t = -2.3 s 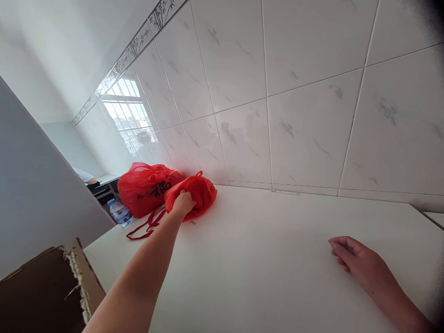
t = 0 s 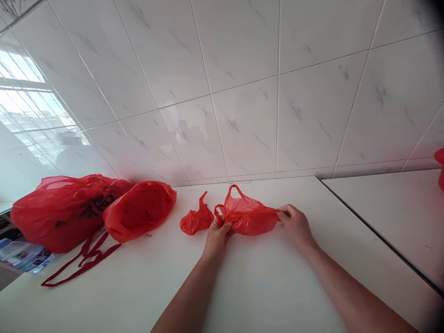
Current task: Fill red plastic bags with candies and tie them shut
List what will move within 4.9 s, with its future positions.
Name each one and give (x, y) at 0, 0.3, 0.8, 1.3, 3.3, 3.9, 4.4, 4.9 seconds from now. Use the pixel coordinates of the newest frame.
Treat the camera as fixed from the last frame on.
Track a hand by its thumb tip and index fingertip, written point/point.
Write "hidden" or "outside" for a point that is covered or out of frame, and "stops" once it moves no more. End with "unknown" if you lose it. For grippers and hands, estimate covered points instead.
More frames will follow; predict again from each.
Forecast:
red plastic bag: (248, 216) (264, 216) (250, 224) (240, 212) (264, 236) (273, 247) (273, 262) (272, 260)
left hand: (235, 222)/(234, 220) (232, 222)/(231, 228) (225, 221)/(226, 225) (231, 221)/(231, 228) (241, 244)/(250, 229) (240, 262)/(249, 254) (245, 237)/(252, 229) (245, 222)/(245, 212)
right hand: (277, 214)/(276, 216) (288, 209)/(286, 209) (273, 211)/(275, 203) (264, 220)/(261, 219) (278, 223)/(283, 228) (288, 230)/(278, 224) (290, 257)/(284, 253) (289, 251)/(286, 248)

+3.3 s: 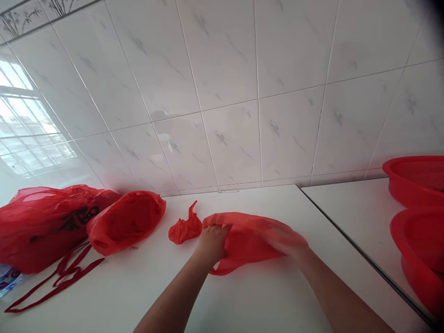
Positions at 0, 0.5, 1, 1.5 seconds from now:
red plastic bag: (248, 240) (255, 250) (255, 265) (253, 262)
left hand: (227, 250)/(236, 235) (225, 266)/(234, 259) (231, 242)/(237, 235) (229, 227)/(230, 218)
right hand: (260, 228)/(265, 233) (268, 234)/(261, 229) (270, 258)/(265, 256) (269, 252)/(267, 250)

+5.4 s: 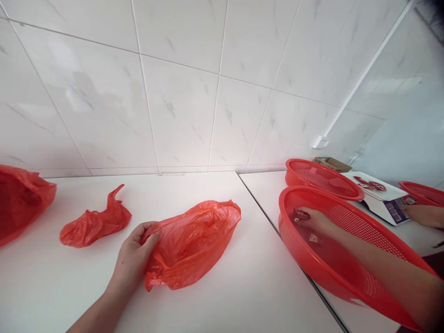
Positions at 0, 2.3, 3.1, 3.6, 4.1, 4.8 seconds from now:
red plastic bag: (192, 244) (192, 237) (188, 243) (187, 242) (202, 207) (200, 229)
handful of red wrapped candies: (300, 216) (181, 238) (181, 238) (182, 240) hidden hidden
left hand: (162, 231)/(161, 228) (163, 230)/(163, 227) (155, 234)/(157, 226) (148, 266)/(149, 256) (115, 182)/(103, 165) (132, 160)/(171, 143)
right hand: (296, 218)/(295, 216) (298, 198)/(298, 195) (207, 202)/(201, 186) (208, 186)/(209, 190) (254, 157)/(254, 161) (251, 157)/(231, 160)

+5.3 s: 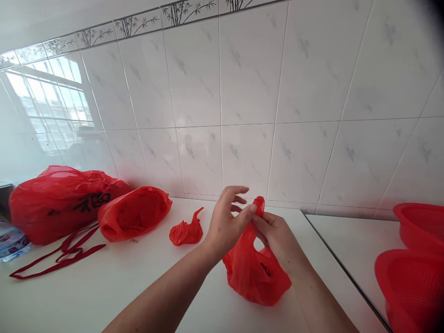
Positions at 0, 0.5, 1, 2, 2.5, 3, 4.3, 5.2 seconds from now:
red plastic bag: (255, 266) (253, 267) (250, 268) (249, 269) (245, 254) (244, 254) (241, 257) (244, 266)
left hand: (254, 211)/(253, 195) (237, 225)/(237, 231) (236, 225)/(233, 234) (231, 300)/(226, 240) (242, 249)/(245, 254) (234, 251)/(227, 225) (227, 236)/(232, 244) (240, 253)/(245, 257)
right hand: (251, 213)/(257, 232) (250, 219)/(243, 227) (249, 231)/(243, 224) (264, 257)/(261, 230) (250, 254)/(248, 250) (264, 229)/(250, 234) (254, 229)/(246, 232) (241, 241)/(238, 245)

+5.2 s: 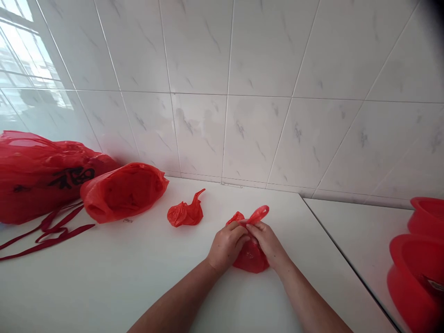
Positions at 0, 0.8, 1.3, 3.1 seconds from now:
left hand: (245, 235)/(251, 239) (241, 232)/(249, 234) (241, 231)/(242, 238) unknown
right hand: (248, 223)/(243, 227) (244, 235)/(247, 233) (248, 231)/(244, 232) (260, 223)/(261, 224)

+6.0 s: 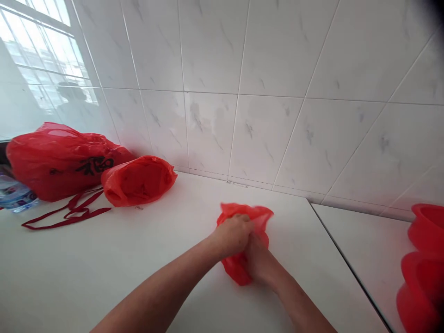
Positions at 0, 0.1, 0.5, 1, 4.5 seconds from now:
red plastic bag: (243, 240) (241, 233) (260, 239) (256, 244) (258, 240)
left hand: (239, 236)/(247, 240) (229, 228)/(238, 224) (215, 237)/(225, 222) (240, 246)/(250, 248) (229, 225)/(223, 205)

